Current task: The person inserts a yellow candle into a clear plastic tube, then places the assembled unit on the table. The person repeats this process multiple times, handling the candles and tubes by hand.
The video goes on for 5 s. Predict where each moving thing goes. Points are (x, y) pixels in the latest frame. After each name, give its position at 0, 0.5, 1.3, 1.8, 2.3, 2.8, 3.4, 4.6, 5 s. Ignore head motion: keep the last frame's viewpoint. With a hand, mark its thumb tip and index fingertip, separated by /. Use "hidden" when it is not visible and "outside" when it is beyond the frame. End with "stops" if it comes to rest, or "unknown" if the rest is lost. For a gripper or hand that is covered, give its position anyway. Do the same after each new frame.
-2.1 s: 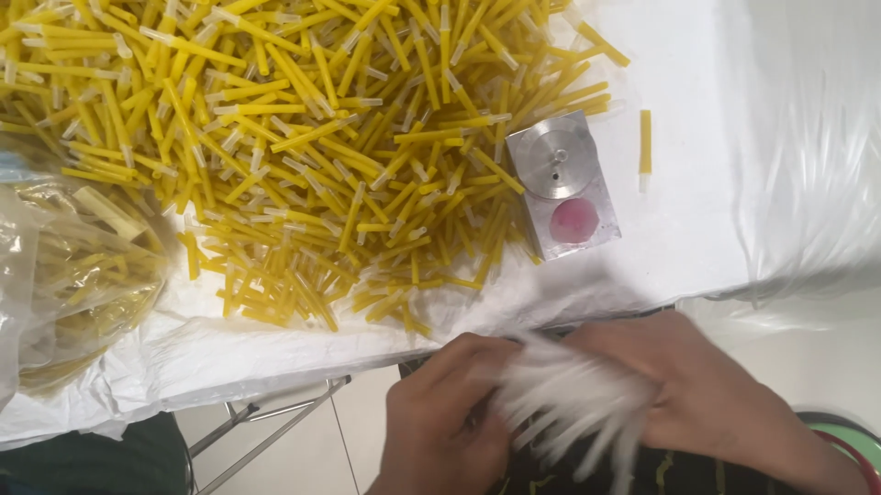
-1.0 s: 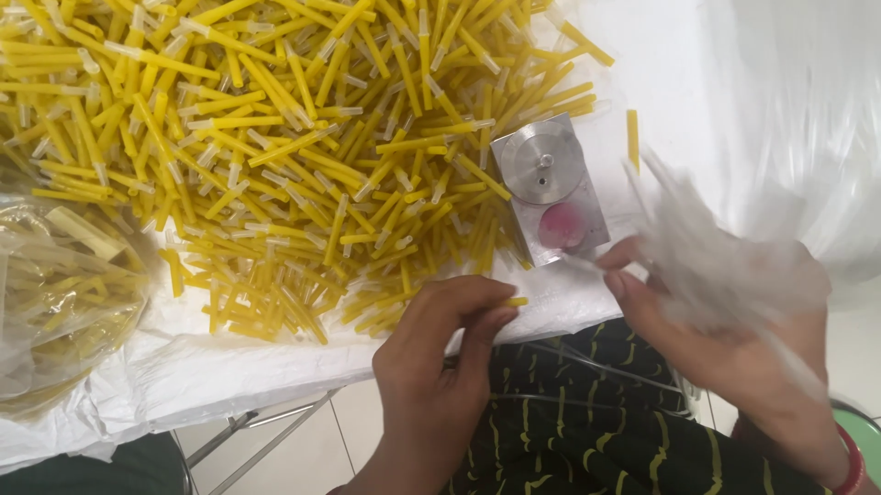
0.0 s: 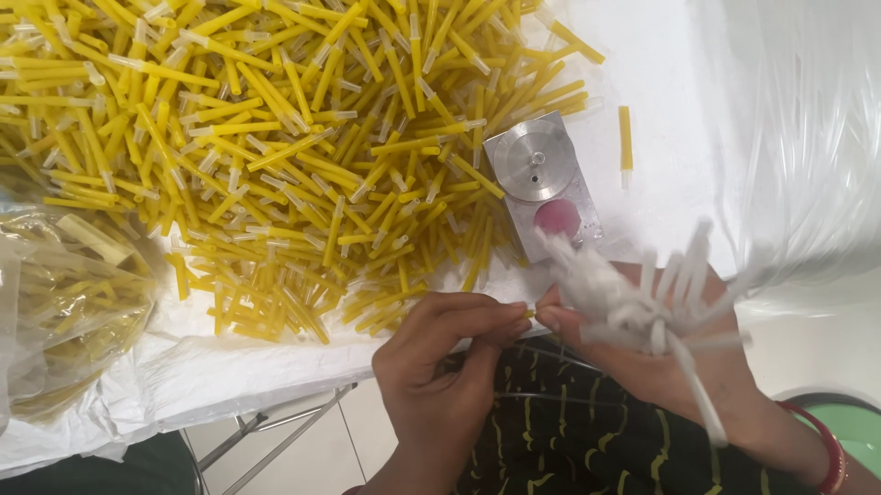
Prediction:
bundle of clear plastic tubes: (640, 309) (638, 294) (633, 322) (724, 254) (665, 350) (622, 286) (671, 279) (705, 249) (676, 343)
yellow candle: hidden hidden hidden (506, 273) (524, 309) (501, 349) (478, 389) hidden hidden
yellow candle: hidden hidden hidden hidden (463, 267) (463, 267) (463, 267) (497, 291) (520, 304)
left hand: (513, 325)/(516, 307) (509, 330)/(518, 308) (525, 360)/(518, 347) (485, 291)/(483, 274) (517, 319)/(514, 301) (512, 332)/(524, 320) (494, 383)/(500, 357) (478, 302)/(475, 278) (523, 317)/(518, 298)
right hand: (570, 332)/(555, 292) (559, 332)/(549, 330) (580, 363)/(552, 339) (609, 274)/(611, 247) (572, 330)/(566, 300) (551, 326)/(558, 333) (586, 319)/(565, 326) (605, 270)/(610, 243) (601, 335)/(594, 299)

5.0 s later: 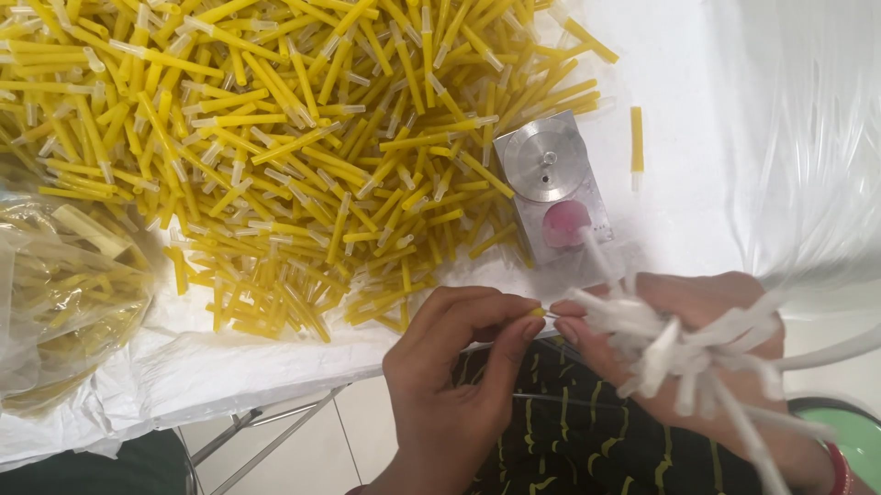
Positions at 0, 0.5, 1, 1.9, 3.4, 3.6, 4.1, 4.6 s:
bundle of clear plastic tubes: (681, 351) (654, 305) (627, 297) (714, 257) (623, 288) (624, 298) (598, 306) (572, 356)
yellow candle: (533, 312) (548, 334) hidden hidden hidden hidden hidden hidden
yellow candle: hidden hidden hidden (509, 248) (544, 306) hidden hidden hidden
left hand: (532, 324)/(528, 305) (521, 340)/(531, 323) (525, 363)/(530, 346) (500, 265)/(494, 246) (524, 325)/(533, 303) (531, 333)/(540, 316) (532, 337)/(541, 321) (528, 379)/(527, 352)
right hand: (606, 341)/(598, 305) (566, 332)/(559, 332) (577, 341)/(562, 342) (622, 266)/(632, 239) (563, 327)/(556, 302) (562, 324)/(558, 311) (593, 346)/(575, 319) (582, 401)/(554, 360)

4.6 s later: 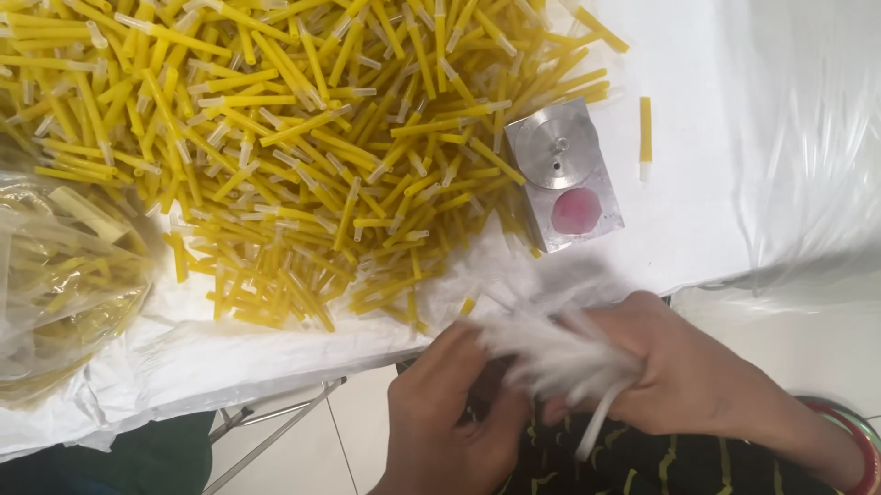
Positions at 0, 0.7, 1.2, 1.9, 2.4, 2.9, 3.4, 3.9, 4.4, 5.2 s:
bundle of clear plastic tubes: (564, 353) (687, 228) (738, 327) (657, 280) (643, 272) (813, 235) (773, 241) (697, 277) (754, 254) (749, 285)
yellow candle: hidden (454, 316) (539, 314) (552, 305) (557, 332) (561, 352) hidden hidden hidden hidden
left hand: (520, 377)/(519, 349) (451, 330)/(441, 310) (520, 320)/(526, 291) (520, 316)/(533, 299) (533, 331)/(544, 305) (530, 393)/(535, 379) (592, 490)/(583, 479) (648, 363)/(653, 336) (553, 282)/(543, 254) (503, 250)/(513, 227)
right hand: (574, 400)/(546, 358) (633, 253)/(649, 226) (625, 303)/(612, 275) (571, 312)/(568, 295) (572, 313)/(568, 316) (665, 273)/(663, 216) (654, 334)/(667, 163) (653, 376)/(610, 208) (637, 288)/(636, 265) (634, 287)/(627, 262)

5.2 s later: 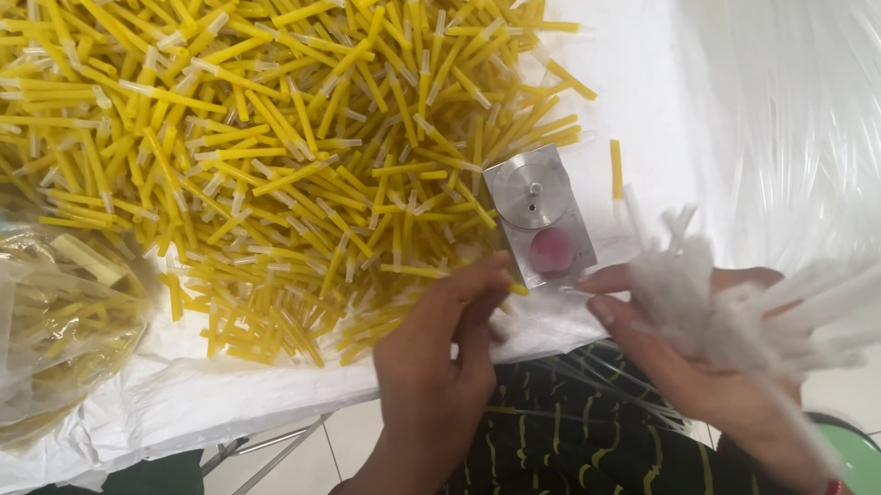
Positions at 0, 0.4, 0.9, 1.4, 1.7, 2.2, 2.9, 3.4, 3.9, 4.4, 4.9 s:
bundle of clear plastic tubes: (716, 319) (694, 327) (685, 352) (613, 309) (625, 286) (609, 279) (727, 268) (746, 253) (680, 258) (685, 347) (647, 333)
yellow candle: (515, 289) (525, 284) (530, 305) hidden hidden hidden hidden hidden hidden hidden hidden
yellow candle: hidden hidden hidden hidden (524, 302) (524, 302) (524, 302) (524, 302) (537, 310) (549, 337) (545, 347)
left hand: (479, 293)/(486, 274) (503, 299)/(512, 270) (519, 313)/(515, 287) (517, 330)/(527, 311) (517, 332)/(526, 319) (499, 352)/(503, 339) (499, 330)/(510, 299) (453, 439)/(463, 416) (504, 337)/(516, 299) (534, 342)/(527, 321) (522, 340)/(516, 323)
right hand: (610, 322)/(603, 297) (606, 335)/(597, 286) (615, 320)/(584, 297) (578, 331)/(578, 312) (555, 322)/(557, 322) (569, 319)/(555, 325) (638, 305)/(635, 284) (653, 287)/(656, 262) (603, 280)/(602, 246) (582, 348)/(587, 317) (578, 352)/(570, 318)

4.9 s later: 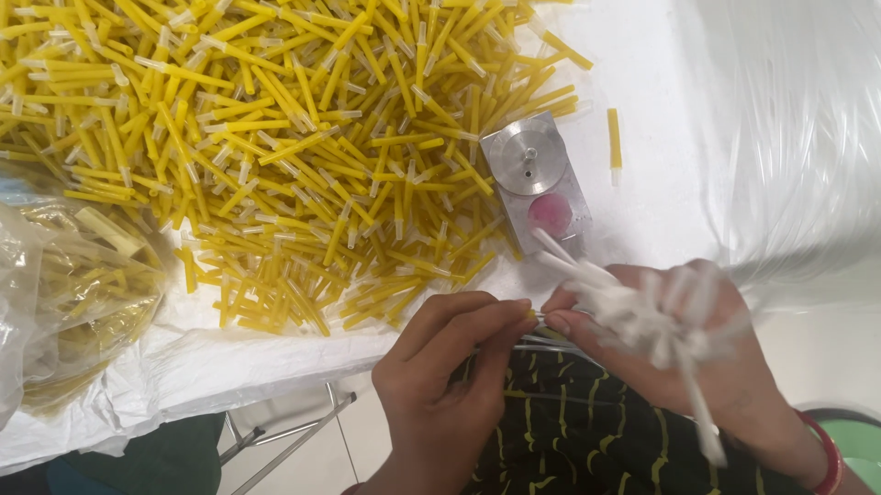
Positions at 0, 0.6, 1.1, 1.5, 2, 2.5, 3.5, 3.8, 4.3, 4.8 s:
bundle of clear plastic tubes: (647, 319) (593, 277) (554, 379) (608, 325) (678, 235) (663, 333) (622, 283) (591, 347) (645, 228) (671, 310)
yellow candle: hidden hidden hidden hidden (507, 289) (527, 305) hidden hidden hidden hidden
yellow candle: hidden hidden hidden hidden hidden hidden hidden hidden (478, 246) (524, 301)
left hand: (517, 322)/(511, 304) (508, 329)/(515, 311) (520, 398)/(512, 347) (520, 350)/(524, 340) (489, 297)/(481, 285) (524, 316)/(523, 293) (497, 359)/(512, 332) (516, 376)/(507, 344) (455, 279)/(457, 245) (510, 312)/(514, 291)
right hand: (579, 338)/(571, 305) (542, 323)/(532, 322) (594, 396)/(546, 284) (585, 360)/(570, 308) (611, 262)/(614, 234) (653, 289)/(570, 296) (572, 310)/(569, 316) (589, 381)/(540, 327) (606, 256)/(618, 225) (570, 317)/(565, 299)

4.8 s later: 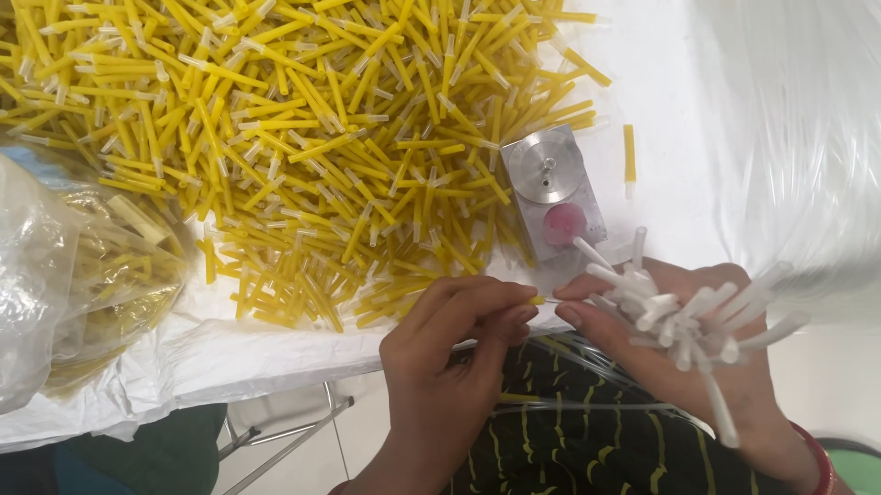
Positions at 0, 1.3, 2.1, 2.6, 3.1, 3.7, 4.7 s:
bundle of clear plastic tubes: (674, 316) (687, 276) (635, 232) (675, 343) (574, 330) (628, 297) (649, 254)
yellow candle: hidden hidden (469, 300) (514, 311) (521, 316) (530, 321) hidden
left hand: (518, 311)/(523, 290) (506, 376)/(511, 354) (449, 311)/(451, 289) (505, 319)/(509, 298) (495, 322)/(501, 305) (511, 332)/(524, 313) (440, 294)/(458, 262)
right hand: (576, 320)/(571, 303) (616, 315)/(592, 307) (610, 258)/(613, 222) (643, 305)/(575, 308) (574, 338)/(557, 285) (549, 324)/(544, 321) (597, 275)/(607, 243)

